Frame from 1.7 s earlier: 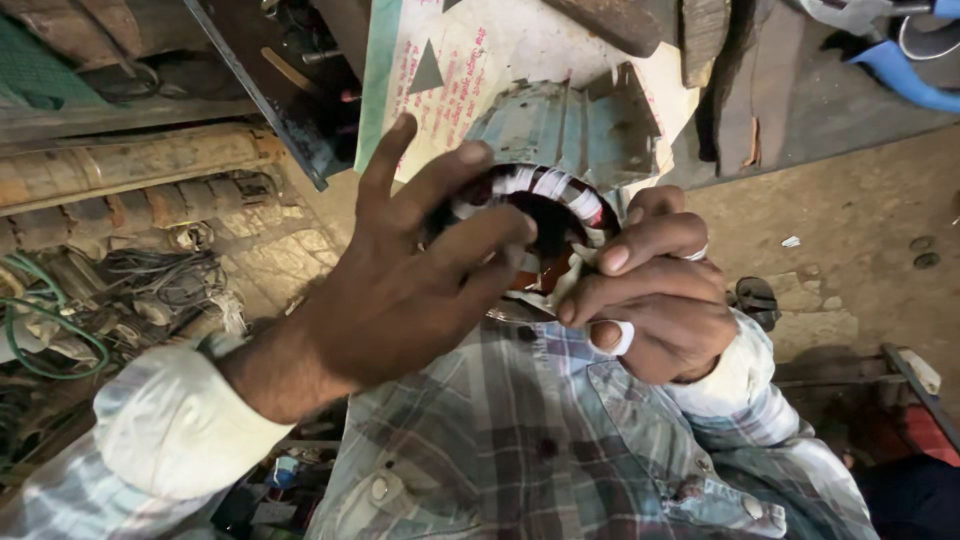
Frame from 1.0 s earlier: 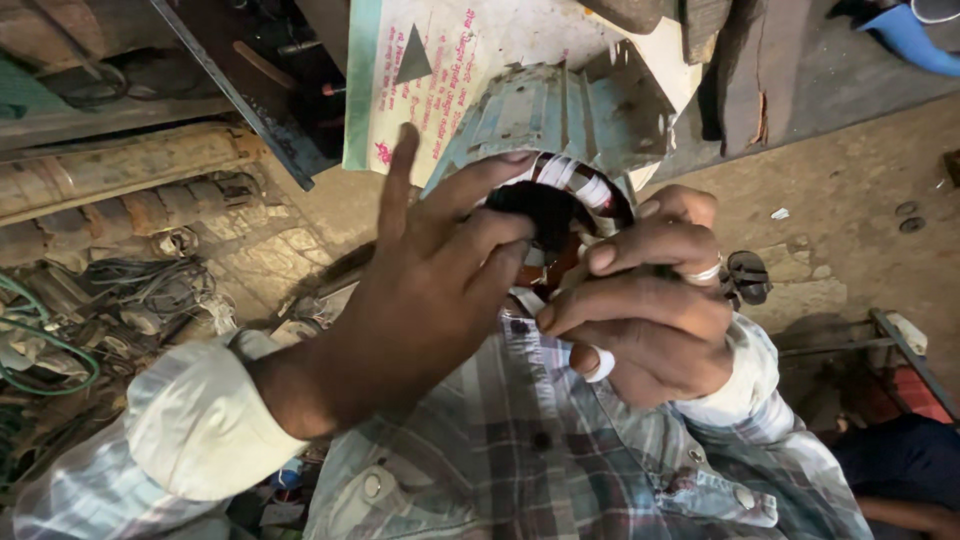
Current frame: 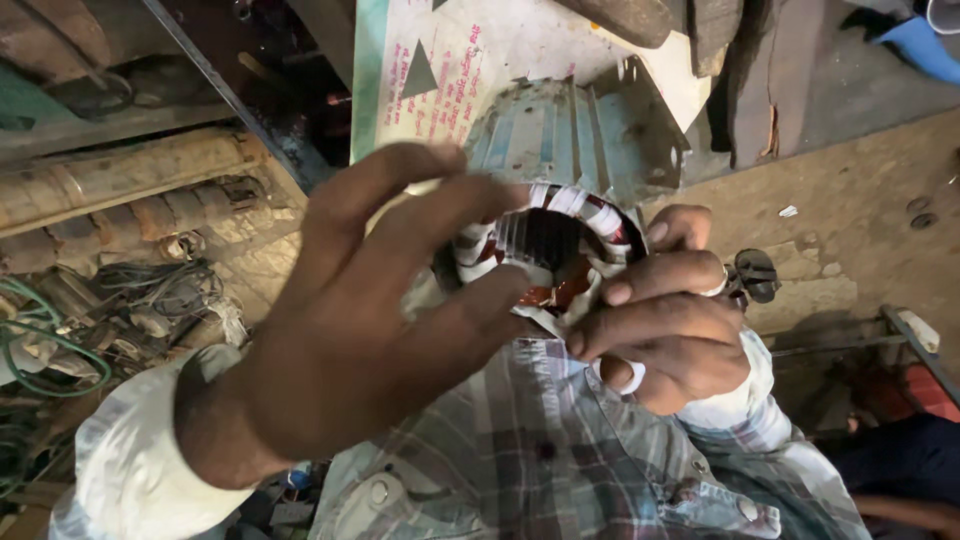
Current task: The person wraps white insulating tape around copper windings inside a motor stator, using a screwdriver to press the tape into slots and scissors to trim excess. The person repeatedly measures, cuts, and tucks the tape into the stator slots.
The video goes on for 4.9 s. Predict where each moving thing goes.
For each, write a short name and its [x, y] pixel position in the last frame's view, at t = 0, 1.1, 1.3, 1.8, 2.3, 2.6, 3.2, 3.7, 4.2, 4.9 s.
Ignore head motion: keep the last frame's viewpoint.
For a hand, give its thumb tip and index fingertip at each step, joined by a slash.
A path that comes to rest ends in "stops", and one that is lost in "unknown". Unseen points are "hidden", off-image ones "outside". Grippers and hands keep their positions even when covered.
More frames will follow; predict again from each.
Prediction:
motor stator with ribbed blue-grey housing: [555, 202] [558, 227] [564, 212] [563, 226] [552, 225] [558, 241] [551, 248] [505, 205] [500, 198] [502, 196]
strip of white insulating tape: [626, 375] [517, 404] [527, 395] [550, 372] [547, 384] [545, 394] [475, 271] [459, 289] [466, 277] [480, 269]
left hand: [512, 321]/[515, 286] [502, 341]/[509, 314] [472, 348]/[503, 307] [475, 344]/[497, 300] [498, 368]/[520, 317] [515, 352]/[506, 330] [518, 247]/[518, 241] [482, 230]/[493, 231] [474, 229]/[471, 218] [459, 223]/[496, 224]
right hand: [597, 372]/[595, 351] [523, 412]/[533, 402] [547, 424]/[555, 409] [564, 411]/[564, 395] [537, 412]/[546, 403] [549, 410]/[555, 393] [556, 403]/[614, 342] [681, 359]/[643, 188] outside outside

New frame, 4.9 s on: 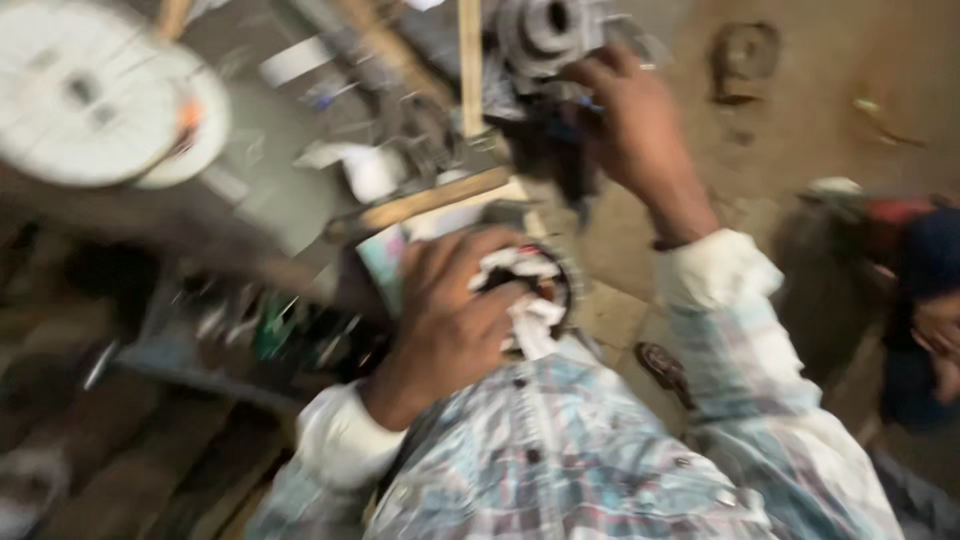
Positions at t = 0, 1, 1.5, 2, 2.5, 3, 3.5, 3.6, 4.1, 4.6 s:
motor stator with ribbed blue-grey housing: [513, 282] [501, 294] [490, 282] [477, 266] stops
strip of white insulating tape: [534, 322] [529, 338] [525, 334] stops
large steel shears: [398, 98] [565, 117] [835, 461] [731, 514] [771, 510] [776, 484] [749, 492] [748, 492] [751, 476] [739, 460]
left hand: [506, 312]/[522, 294] [502, 310]/[505, 299] [501, 308]/[503, 303] [502, 305]/[499, 303] stops
right hand: [556, 109]/[551, 72] [579, 146]/[606, 104] [723, 441]/[762, 424] outside outside outside outside outside outside outside

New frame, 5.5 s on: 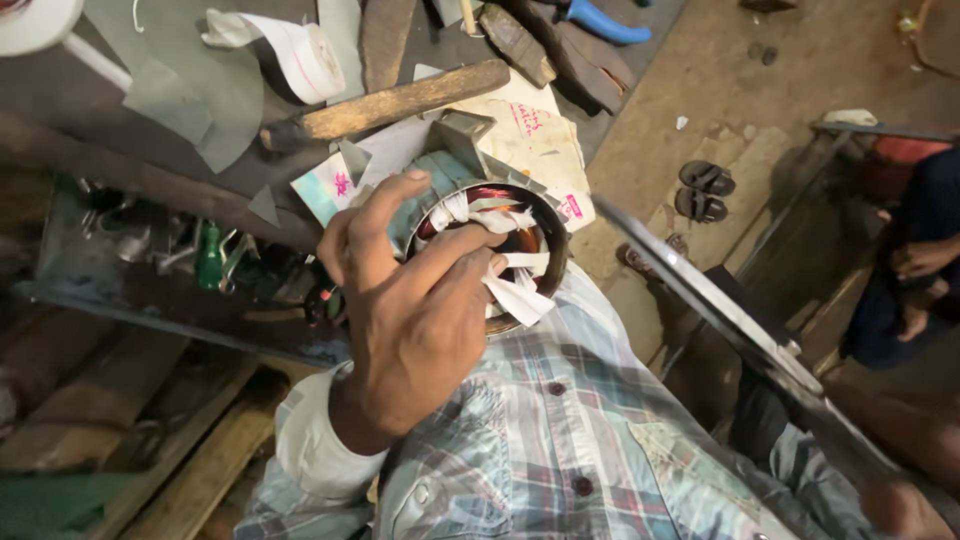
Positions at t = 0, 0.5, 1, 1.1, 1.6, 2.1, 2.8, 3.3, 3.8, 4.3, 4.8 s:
motor stator with ribbed blue-grey housing: [480, 233] [471, 215] [454, 209] [455, 208] [465, 211] [474, 217] [471, 216] [475, 224] [472, 217] [465, 207] [473, 222]
large steel shears: [780, 368] [789, 456] [831, 423] [828, 424] [793, 411] [770, 431] [744, 387] [755, 457] [720, 411] [702, 418] [731, 422]
left hand: [487, 257]/[487, 247] [475, 246]/[478, 244] [468, 253]/[468, 252] [468, 248]/[469, 255] [471, 248]/[470, 261] [476, 249]/[477, 253] [466, 253]/[471, 250] [472, 247]/[473, 247] [475, 249]/[475, 248] [489, 253]/[478, 257] [484, 248]/[477, 251]
right hand: [777, 431]/[798, 419] [763, 486]/[805, 480] [755, 495]/[808, 491] [746, 486]/[799, 483] [715, 495]/[765, 493] [719, 526]/[760, 523] [693, 474]/[736, 476] outside [696, 512]/[731, 515] [666, 501]/[708, 509] outside/[727, 519]

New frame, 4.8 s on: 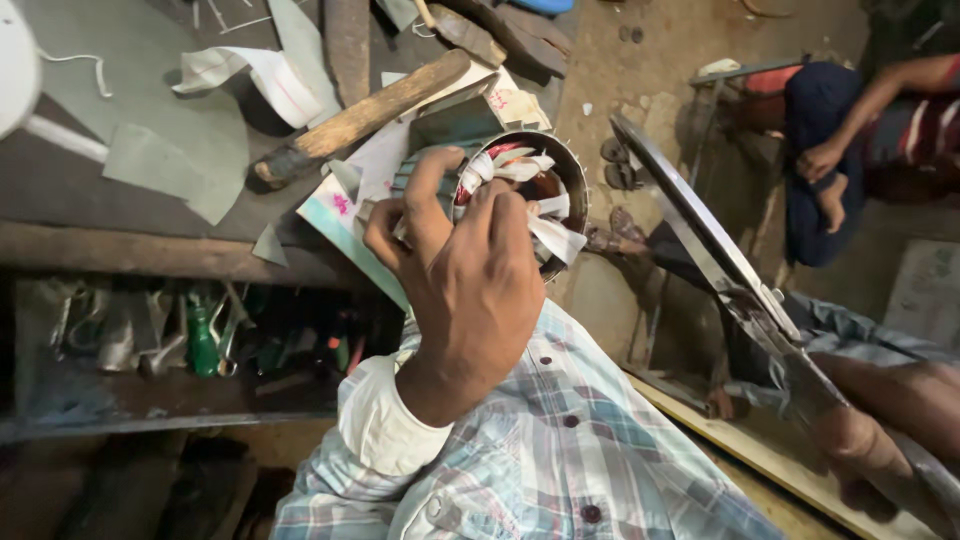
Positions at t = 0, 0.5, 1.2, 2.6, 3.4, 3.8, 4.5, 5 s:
motor stator with ribbed blue-grey housing: [495, 183] [493, 183] [473, 174] [504, 196] [480, 212] [497, 209] [498, 200] [496, 187]
strip of white insulating tape: [557, 237] [559, 239] [554, 241] [553, 232] [531, 232] [546, 228] [541, 215] [549, 209]
large steel shears: [758, 312] [731, 331] [687, 327] outside hidden hidden hidden hidden
left hand: [513, 204]/[506, 209] [513, 199]/[506, 212] [507, 216]/[509, 226] [513, 214]/[512, 201] [486, 222]/[485, 216] [505, 215]/[501, 193] [492, 222]/[498, 206] [492, 209]/[497, 197]
right hand: [796, 422]/[786, 402] [766, 411]/[787, 386] [721, 427]/[754, 418] [476, 51]/outside [569, 52]/[568, 43] [616, 92]/[596, 44] [582, 159]/[562, 165] [605, 171]/[562, 131]

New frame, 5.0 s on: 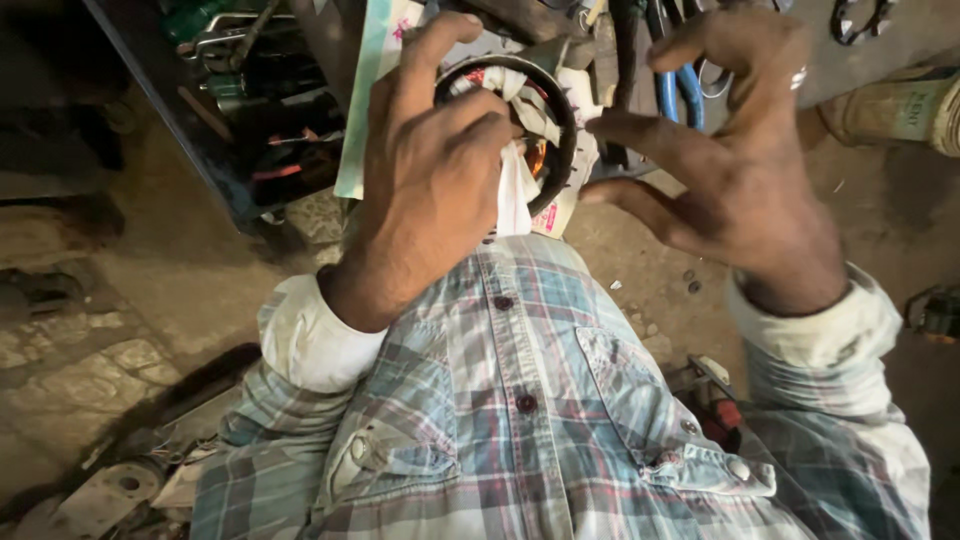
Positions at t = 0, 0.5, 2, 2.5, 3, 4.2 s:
motor stator with ribbed blue-grey housing: [502, 127] [498, 119] [500, 124] [494, 131] [493, 121] [494, 110]
left hand: [483, 136]/[495, 136] [477, 143]/[504, 125] [492, 152]/[495, 139] [505, 147]/[495, 153] [549, 197]/[535, 189] [499, 139]/[503, 140]
right hand: [577, 206]/[583, 132] [566, 195]/[552, 151] [597, 151]/[581, 150] [602, 165]/[603, 130] [587, 188]/[555, 130] [553, 243]/[575, 171]

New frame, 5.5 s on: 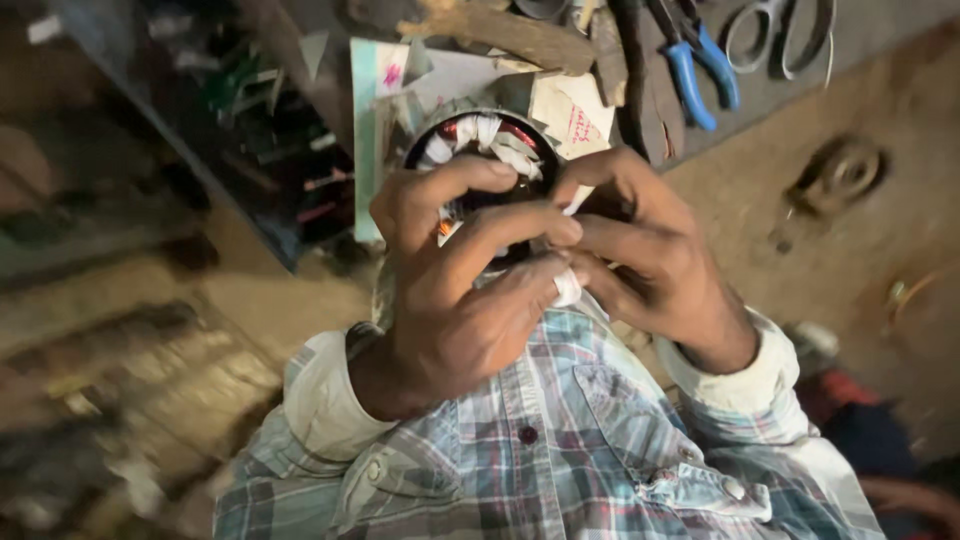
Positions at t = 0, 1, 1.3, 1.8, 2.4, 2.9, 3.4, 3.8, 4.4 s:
motor stator with ribbed blue-grey housing: [480, 172] [495, 180] [501, 170] [511, 171] [517, 182] [501, 186] [502, 173] [500, 166] [509, 165]
strip of white insulating tape: [566, 287] [556, 280] [565, 289] [627, 289] [760, 252] [619, 237] [630, 241] [607, 229] [566, 280]
left hand: [563, 271]/[548, 261] [434, 249]/[405, 149] [488, 284]/[478, 232] [511, 225]/[517, 217] [521, 229]/[529, 213] [530, 240]/[536, 224] [524, 225]/[528, 211] [531, 226]/[534, 215] [564, 276]/[551, 298]
right hand: [571, 267]/[566, 242] [567, 309]/[586, 299] [586, 327]/[620, 320] [679, 356]/[687, 308] outside [638, 170]/[633, 142] [727, 272]/[718, 265] [702, 257]/[701, 259] [637, 224]/[618, 225]

